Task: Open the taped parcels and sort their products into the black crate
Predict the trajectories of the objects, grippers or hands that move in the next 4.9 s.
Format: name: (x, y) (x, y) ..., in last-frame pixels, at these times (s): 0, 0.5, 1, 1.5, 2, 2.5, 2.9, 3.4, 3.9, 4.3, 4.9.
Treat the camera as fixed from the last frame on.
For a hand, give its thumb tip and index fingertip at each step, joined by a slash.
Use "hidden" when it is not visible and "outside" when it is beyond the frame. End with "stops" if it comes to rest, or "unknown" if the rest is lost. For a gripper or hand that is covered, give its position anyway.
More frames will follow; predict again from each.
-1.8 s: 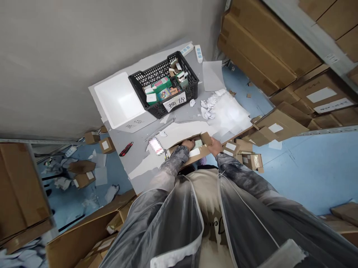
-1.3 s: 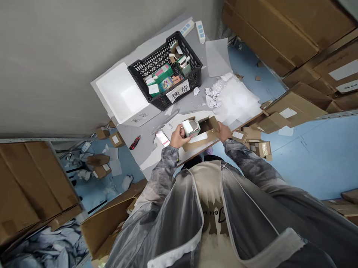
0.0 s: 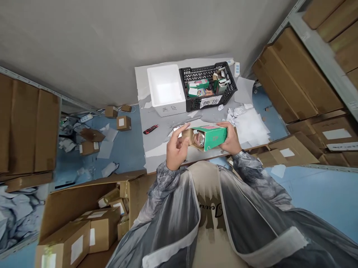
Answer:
green product box: (209, 138) (195, 143) (199, 142) (197, 143) (197, 143) (205, 137) (208, 138) (207, 142) (210, 146) (213, 150) (227, 130)
crumpled white paper slip: hidden hidden hidden (233, 114) (236, 112) (277, 113) (286, 113) (277, 110) (251, 103) hidden hidden
left hand: (189, 138)/(189, 128) (177, 136)/(183, 137) (188, 134)/(194, 137) (186, 134)/(190, 136) (187, 135)/(190, 135) (196, 127)/(202, 127) (198, 126)/(204, 130) (197, 131)/(200, 134) unknown
right hand: (215, 141)/(219, 127) (212, 142)/(203, 129) (210, 148)/(203, 131) (230, 122)/(228, 121) (229, 117)/(229, 117) (277, 125)/(279, 118) (286, 124)/(288, 118) (278, 117)/(282, 111) (260, 106)/(258, 101) (258, 113)/(257, 112) (243, 129)/(238, 124)

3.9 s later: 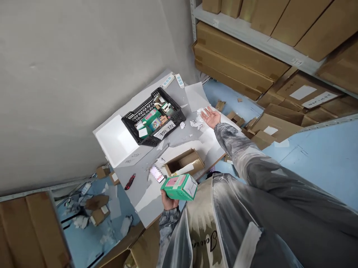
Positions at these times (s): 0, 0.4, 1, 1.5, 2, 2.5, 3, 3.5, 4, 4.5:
green product box: (178, 186) (181, 189) (182, 165) (182, 170) (172, 179) (166, 183) (160, 181) (160, 177) (182, 168) (186, 176)
light blue thermos bottle: hidden hidden hidden hidden hidden hidden hidden (146, 196) (108, 227) (118, 229)
right hand: (211, 112)/(208, 107) (213, 119)/(212, 118) (191, 162)/(190, 152) (188, 164)/(191, 156) (174, 174)/(180, 165) (169, 175)/(175, 169) (151, 183)/(152, 166) (161, 170)/(166, 160) (185, 159)/(181, 160) (181, 164)/(177, 162)

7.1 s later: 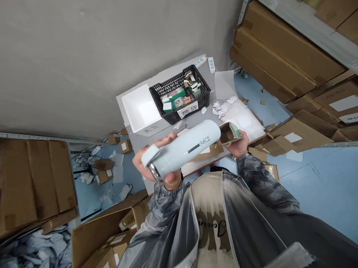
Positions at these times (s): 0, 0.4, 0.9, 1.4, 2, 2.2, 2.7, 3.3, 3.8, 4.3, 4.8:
green product box: (230, 133) (226, 130) (220, 134) (212, 136) (192, 152) (188, 156) (165, 157) (158, 164) (165, 165) (177, 152) (196, 150)
light blue thermos bottle: (180, 149) (178, 141) (182, 155) (178, 157) (186, 153) (183, 157) hidden hidden hidden hidden (189, 153)
right hand: (238, 130)/(231, 129) (231, 125)/(224, 125) (226, 123)/(220, 124) (219, 126)/(214, 129) (203, 137)/(198, 139) (199, 140)/(194, 143) (188, 155)/(187, 153) (171, 178)/(179, 158) (174, 174)/(181, 165) (204, 142)/(196, 147) (202, 136)/(196, 139)

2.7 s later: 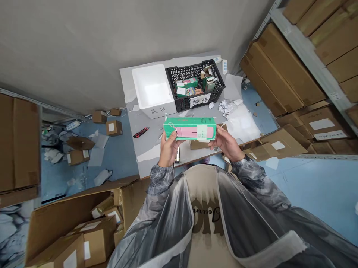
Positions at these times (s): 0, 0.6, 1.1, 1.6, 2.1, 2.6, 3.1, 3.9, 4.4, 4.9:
green product box: (190, 129) (185, 132) (190, 135) (204, 126) (220, 128) (221, 121) (218, 115) (218, 115) (219, 123) (221, 127)
light blue thermos bottle: hidden hidden hidden hidden (213, 129) (211, 122) (215, 113) (179, 113) (175, 116) (170, 119)
left hand: (176, 130)/(173, 126) (168, 135)/(169, 128) (172, 131)/(181, 127) (191, 130)/(184, 120) (230, 137)/(215, 113) (220, 122)/(213, 116) (218, 107)/(211, 110) (132, 99)/(145, 98) unknown
right hand: (218, 128)/(210, 129) (202, 144)/(206, 131) (210, 138)/(210, 135) (234, 119)/(220, 125) (220, 120)/(214, 122) (225, 112)/(218, 115) (227, 104)/(221, 109) (230, 106)/(226, 111) (231, 111)/(227, 116) (233, 114)/(230, 119)

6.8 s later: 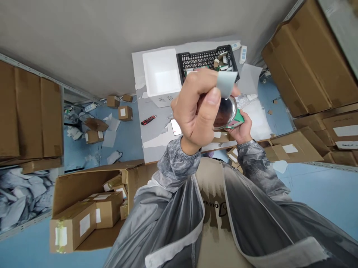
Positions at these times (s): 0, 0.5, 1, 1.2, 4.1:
open brown cardboard parcel: (220, 137) (220, 137) (220, 137) (220, 137) (260, 16)
green product box: (237, 118) (240, 117) (233, 109) (230, 108) hidden
light blue thermos bottle: (224, 112) (259, 94) (231, 101) (227, 99) hidden
left hand: (218, 86)/(232, 93) (234, 73)/(234, 89) (235, 88)/(228, 93) (227, 86)/(220, 79) (182, 57)/outside
right hand: (239, 108)/(232, 110) (243, 106)/(232, 108) (247, 100)/(237, 104) (244, 100)/(234, 104) outside

